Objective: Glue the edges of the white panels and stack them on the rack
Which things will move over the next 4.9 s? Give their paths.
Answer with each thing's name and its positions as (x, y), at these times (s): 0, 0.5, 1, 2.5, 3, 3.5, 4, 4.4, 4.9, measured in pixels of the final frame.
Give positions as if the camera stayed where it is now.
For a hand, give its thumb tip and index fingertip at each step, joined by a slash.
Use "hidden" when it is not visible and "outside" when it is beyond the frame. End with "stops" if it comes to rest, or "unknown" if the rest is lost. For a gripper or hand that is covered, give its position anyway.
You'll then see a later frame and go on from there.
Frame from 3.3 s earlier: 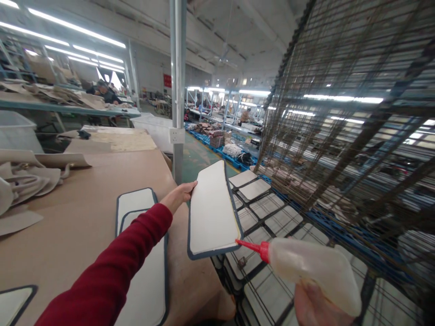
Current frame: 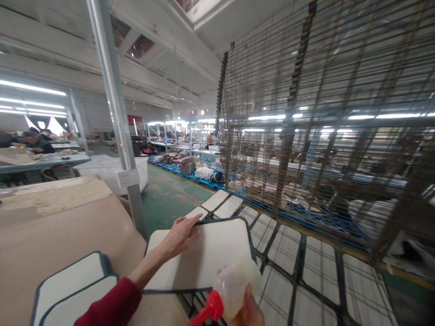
glue bottle with red nozzle: (235, 288) (286, 269) (292, 240) (302, 265) (302, 271) (303, 278) (296, 272) (286, 268) (275, 267)
white panel with dark border: (203, 256) (182, 262) (155, 289) (158, 285) (154, 283) (159, 278) (162, 286) (169, 288) (171, 292)
left hand: (197, 229)/(203, 217) (186, 233)/(186, 235) (179, 242)/(176, 249) (172, 242)/(180, 245) (168, 242)/(176, 244) (166, 241)/(172, 244) (168, 246)/(175, 247) (169, 252)/(175, 252) (168, 252)/(172, 256)
right hand: (248, 284)/(238, 272) (297, 271)/(283, 258) (293, 244)/(299, 217) (296, 281)/(304, 273) unknown

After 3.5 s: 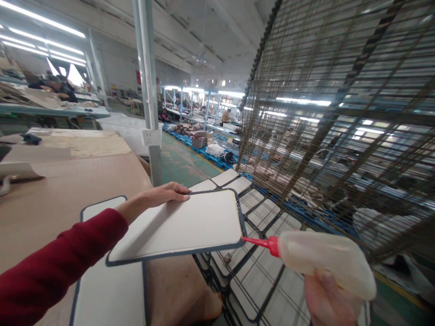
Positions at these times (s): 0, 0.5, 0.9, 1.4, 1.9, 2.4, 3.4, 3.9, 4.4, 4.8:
glue bottle with red nozzle: (321, 258) (318, 252) (305, 246) (292, 243) (285, 244) (281, 246) (279, 254) (280, 246) (281, 239) (282, 233)
white panel with dark border: (182, 226) (184, 233) (189, 236) (190, 239) (186, 242) (186, 244) (198, 232) (200, 225) (196, 221) (195, 227)
left hand: (190, 199)/(193, 204) (191, 204)/(195, 206) (191, 209)/(194, 211) (189, 209)/(191, 213) (192, 208)/(191, 214) (193, 207)/(192, 213) (203, 200)/(198, 204) (204, 195)/(199, 200) (200, 192)/(195, 196) (202, 192)/(199, 197)
right hand: (314, 259)/(322, 250) (311, 252)/(326, 254) (297, 245)/(315, 246) (285, 245)/(302, 239) (278, 245)/(291, 244) (271, 247)/(281, 247) (270, 254)/(280, 250) unknown

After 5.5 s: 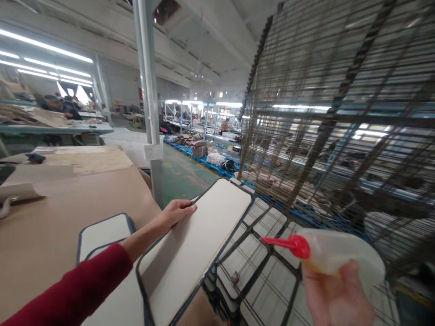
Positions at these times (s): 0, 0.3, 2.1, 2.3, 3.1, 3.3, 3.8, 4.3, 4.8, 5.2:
glue bottle with red nozzle: (336, 255) (426, 254) (352, 246) (345, 252) (324, 234) (322, 234) (319, 253) (281, 235) (283, 231) (280, 232)
white panel with dark border: (194, 244) (192, 248) (187, 274) (187, 270) (193, 264) (192, 267) (195, 268) (205, 259) (212, 257) (212, 260)
left hand: (202, 208)/(199, 212) (197, 214)/(196, 214) (196, 228)/(199, 224) (194, 227)/(197, 224) (192, 234)/(195, 232) (190, 235)/(195, 232) (195, 237)/(199, 234) (204, 230)/(203, 232) (208, 228)/(210, 228) (205, 234)/(210, 227)
right hand: (351, 257)/(345, 240) outside/(427, 230) (354, 254)/(363, 231) (344, 260)/(345, 238) (322, 238)/(324, 223) (321, 239)/(324, 215) (319, 255)/(327, 234) (282, 239)/(290, 224) (284, 231)/(291, 222) (281, 230)/(289, 222)

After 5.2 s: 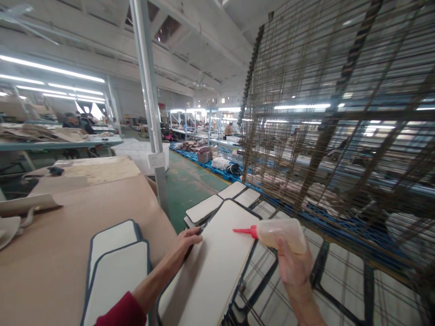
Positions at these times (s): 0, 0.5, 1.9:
glue bottle with red nozzle: (279, 235) (261, 249) (241, 255)
white panel with dark border: (211, 265) (207, 257) (189, 255)
left hand: (203, 238)/(210, 232) (200, 241)/(208, 234) (184, 233)/(193, 226)
right hand: (280, 233)/(289, 225) (258, 254)/(273, 240) (241, 260)/(253, 245)

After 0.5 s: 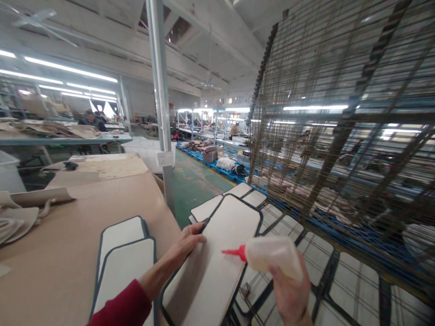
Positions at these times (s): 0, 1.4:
glue bottle with red nozzle: (271, 255) (249, 261)
white panel with dark border: (214, 260) (196, 256)
left hand: (207, 243)/(215, 236) (192, 233)/(200, 227)
right hand: (267, 261)/(282, 246) (249, 266)/(262, 251)

